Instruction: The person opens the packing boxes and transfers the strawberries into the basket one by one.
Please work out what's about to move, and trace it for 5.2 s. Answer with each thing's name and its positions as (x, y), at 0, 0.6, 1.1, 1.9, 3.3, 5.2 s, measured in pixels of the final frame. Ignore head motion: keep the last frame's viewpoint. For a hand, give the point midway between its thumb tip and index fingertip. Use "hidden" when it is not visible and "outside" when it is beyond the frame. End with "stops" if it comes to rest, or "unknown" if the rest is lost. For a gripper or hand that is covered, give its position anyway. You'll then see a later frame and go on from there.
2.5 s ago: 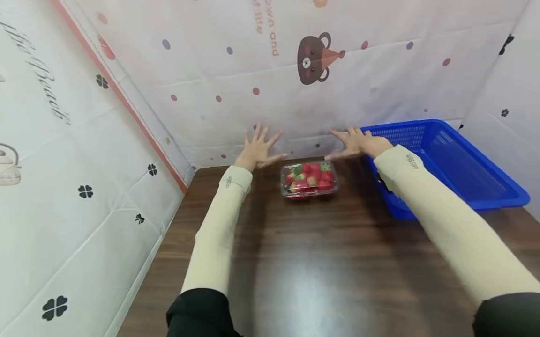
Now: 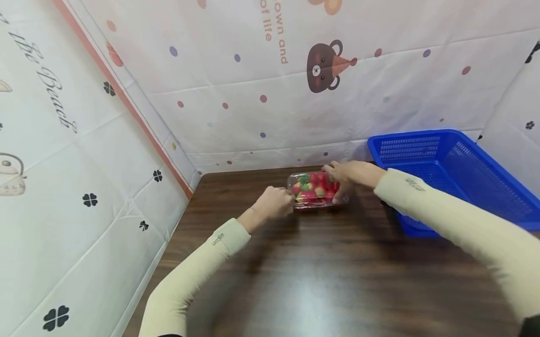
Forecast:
small red strawberry: hidden hidden hidden hidden (326, 178) (395, 173)
left hand: (291, 207) (290, 198) (290, 197) (293, 197) (292, 178) (294, 187)
right hand: (332, 186) (347, 195) (344, 197) (346, 179) (321, 176) (393, 173)

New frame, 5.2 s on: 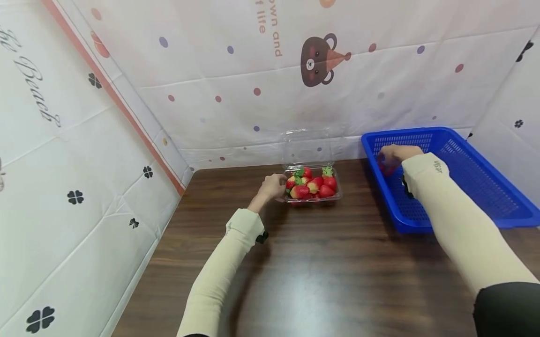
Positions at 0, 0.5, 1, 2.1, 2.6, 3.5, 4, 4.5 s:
red strawberry: (330, 182) (330, 182) (330, 182) (323, 173) (349, 176) (399, 183) (394, 186) (394, 186)
right hand: (385, 168) (387, 171) (351, 149) (330, 176) unknown

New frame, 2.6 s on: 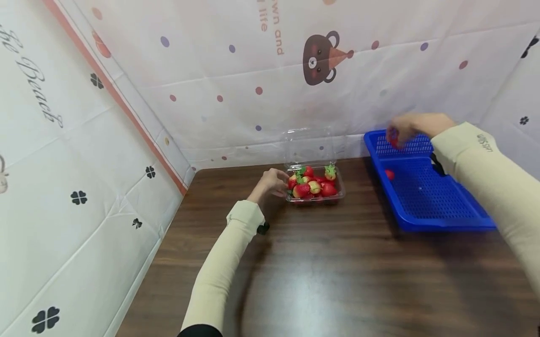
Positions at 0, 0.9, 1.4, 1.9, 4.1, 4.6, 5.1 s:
red strawberry: (352, 175) (403, 181) (397, 185) stops

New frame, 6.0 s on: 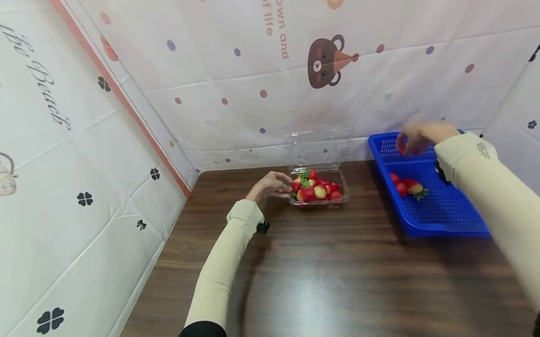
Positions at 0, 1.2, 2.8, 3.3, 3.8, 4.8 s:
red strawberry: (402, 147) hidden (409, 185) stops
red and yellow strawberry: (320, 191) (320, 191) hidden (415, 173) (428, 180) (428, 180)
right hand: (410, 158) (348, 160) unknown

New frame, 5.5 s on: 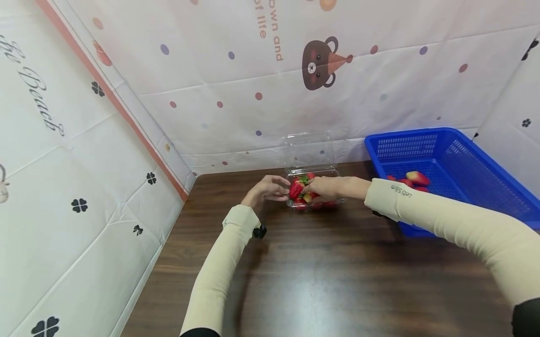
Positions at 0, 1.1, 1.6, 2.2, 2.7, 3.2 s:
red and yellow strawberry: (309, 198) (417, 150) (410, 176) stops
right hand: (310, 201) (420, 156) (413, 176) (361, 149) (319, 191) (319, 191)

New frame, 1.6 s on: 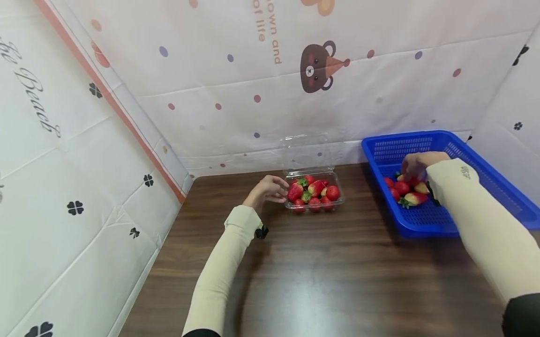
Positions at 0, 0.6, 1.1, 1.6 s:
right hand: (409, 178) (358, 151) (317, 193) (317, 192)

